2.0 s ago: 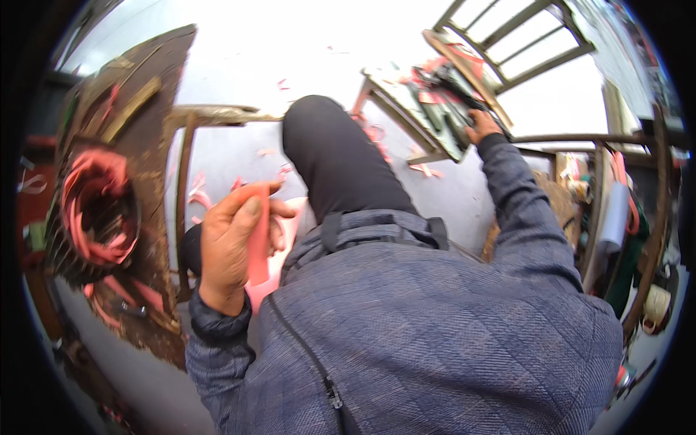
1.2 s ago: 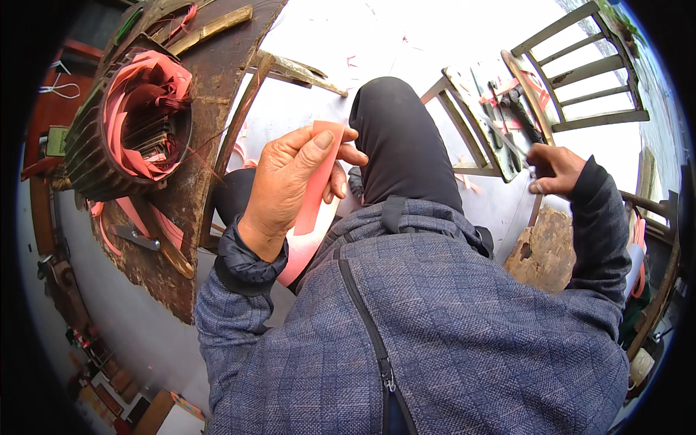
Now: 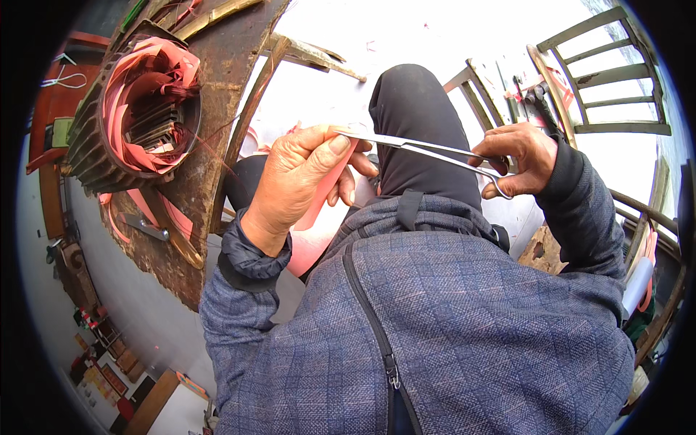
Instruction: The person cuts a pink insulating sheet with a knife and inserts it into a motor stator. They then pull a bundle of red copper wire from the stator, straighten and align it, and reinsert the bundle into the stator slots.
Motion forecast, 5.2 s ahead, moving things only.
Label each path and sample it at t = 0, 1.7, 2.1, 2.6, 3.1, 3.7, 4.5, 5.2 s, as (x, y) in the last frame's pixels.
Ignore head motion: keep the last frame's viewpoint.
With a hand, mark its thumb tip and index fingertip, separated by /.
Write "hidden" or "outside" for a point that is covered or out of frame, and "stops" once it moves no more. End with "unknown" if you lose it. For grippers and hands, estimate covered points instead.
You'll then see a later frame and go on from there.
long metal scissors: (426, 150) (506, 92) (506, 92) (506, 92) (506, 92) (506, 92) (506, 92) hidden
pink insulating paper strip: (326, 179) (353, 145) (309, 158) (262, 203) (197, 112) (187, 111) hidden hidden
left hand: (340, 137)/(364, 146) (305, 105)/(313, 96) (303, 170)/(305, 147) (235, 209)/(239, 201) (174, 224)/(151, 204) (184, 242)/(189, 225) (189, 302)/(194, 297) (115, 277)/(123, 260)
right hand: (490, 198)/(478, 163) (502, 121)/(496, 90) (348, 158)/(325, 139) (278, 187)/(256, 187) (221, 104)/(193, 99) (204, 115)/(191, 102) (194, 104)/(196, 98) (179, 120)/(180, 110)

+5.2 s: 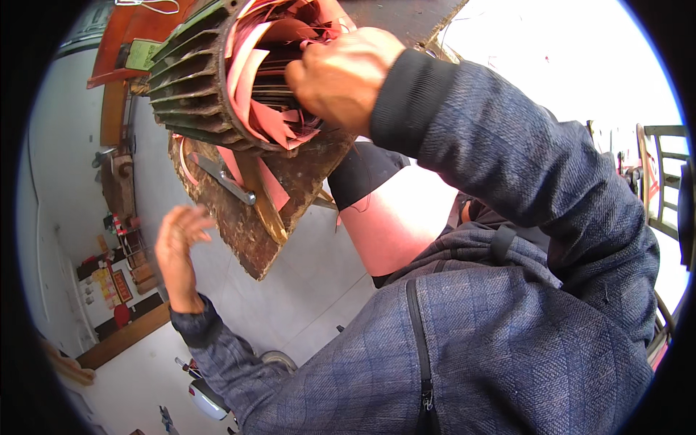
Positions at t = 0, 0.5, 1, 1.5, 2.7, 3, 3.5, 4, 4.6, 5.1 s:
left hand: (175, 224)/(188, 205) (166, 112)/(184, 96) (168, 111)/(186, 93) (169, 107)/(191, 86) unknown
right hand: (312, 84)/(315, 74) (297, 73)/(316, 67) (301, 72)/(319, 66) (313, 67)/(318, 58) (390, 104)/(382, 88) (389, 104)/(381, 87) (344, 105)/(339, 84) (348, 104)/(332, 80) (348, 106)/(331, 82) (351, 110)/(327, 81)

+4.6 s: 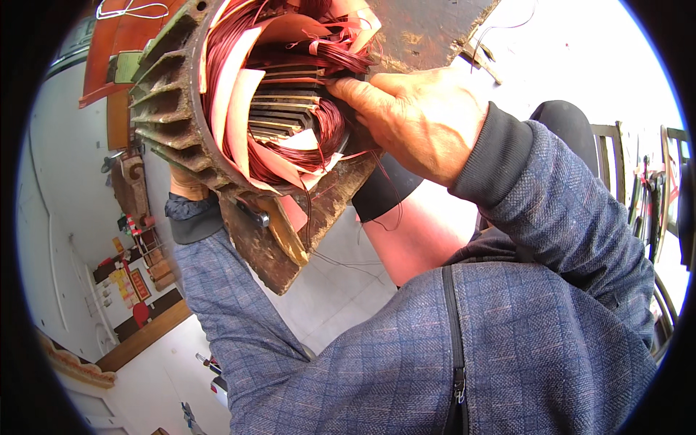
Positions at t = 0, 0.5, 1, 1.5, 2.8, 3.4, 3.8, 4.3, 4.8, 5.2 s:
right hand: (370, 118)/(348, 87) (374, 121)/(343, 86) (411, 59)/(382, 36) outside unknown

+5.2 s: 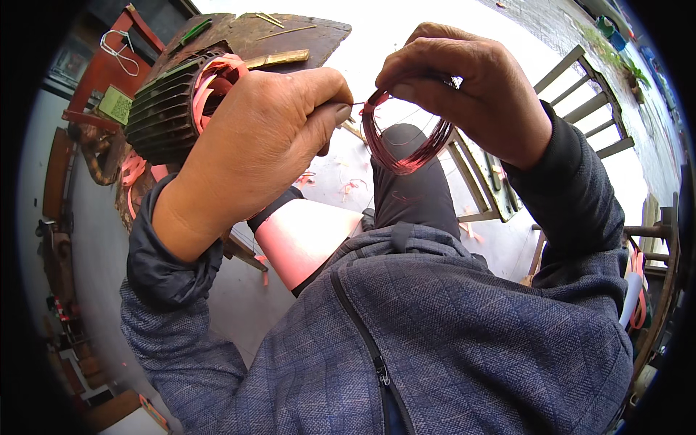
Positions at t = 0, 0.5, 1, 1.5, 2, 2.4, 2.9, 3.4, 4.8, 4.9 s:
red copper wire coil: (408, 125) (400, 111) (379, 126) (384, 110) (384, 120) (393, 117) (389, 113) (372, 130) (425, 86) (457, 91)
left hand: (345, 111)/(342, 113) (303, 102)/(312, 93) (319, 92)/(338, 99) (270, 116)/(299, 90) (335, 96)/(355, 86) (299, 99)/(322, 89) (321, 119)/(330, 102) (320, 80)/(342, 81) (304, 69)/(360, 60) (342, 61)/(390, 70)
right hand: (400, 88)/(385, 82) (402, 69)/(387, 61) (381, 80)/(365, 74) (398, 58)/(389, 53) (382, 71)/(371, 69) (388, 73)/(381, 70) (384, 68)/(379, 69) (346, 84)/(341, 85) (518, 68)/(497, 74) (547, 83)/(523, 83)

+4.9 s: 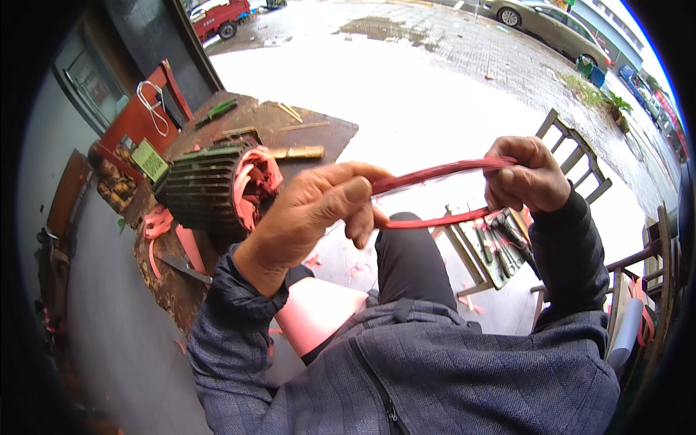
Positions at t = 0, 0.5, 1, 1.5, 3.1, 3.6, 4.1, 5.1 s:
red copper wire coil: (435, 194) (491, 187) (466, 189) (424, 168) (406, 174) (414, 179) (400, 157) (301, 161)
left hand: (360, 182)/(390, 180) (440, 166)/(435, 194) (415, 158)/(414, 175) (354, 128)/(382, 121) (319, 130)/(348, 108) (342, 122)/(374, 151) (302, 111)/(338, 92) (208, 106)/(236, 87)
right hand: (502, 172)/(487, 174) (552, 174)/(531, 155) (526, 177)/(506, 171) (490, 145)/(466, 153) (485, 164)/(476, 176) (500, 150)/(485, 157) (498, 136)/(466, 132) (355, 208)/(340, 185)

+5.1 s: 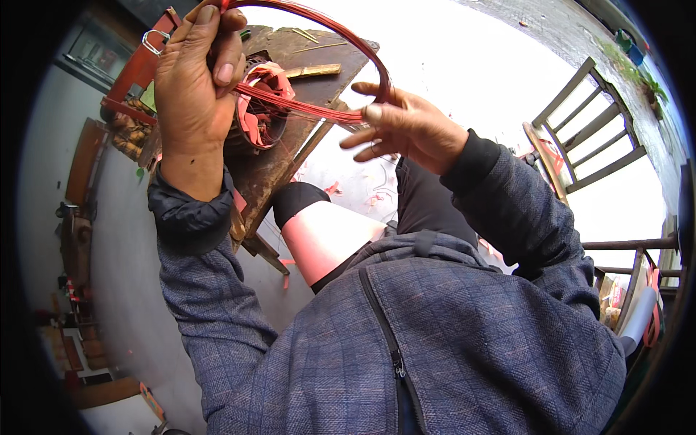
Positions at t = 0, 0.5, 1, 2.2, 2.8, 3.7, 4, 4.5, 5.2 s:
red copper wire coil: (304, 60) (245, 89) (257, 93) (237, 105) (239, 108) (294, 182) (311, 187) (298, 204) (321, 230)
left hand: (199, 15)/outside (153, 60)/(175, 41) (168, 63)/(193, 41) (159, 87)/(174, 70) (176, 79)/(199, 62) (255, 144)/(280, 137) (276, 147)/(283, 178) (248, 179)/(242, 209) (313, 223)/(287, 237)
right hand: (366, 111)/(354, 95) (451, 87)/(440, 92) (492, 97)/(485, 108) (547, 117)/(537, 133) (502, 83)/(497, 84) (293, 126)/(298, 180) (291, 168)/(296, 177) (365, 192)/(367, 226) (334, 231)/(333, 264)

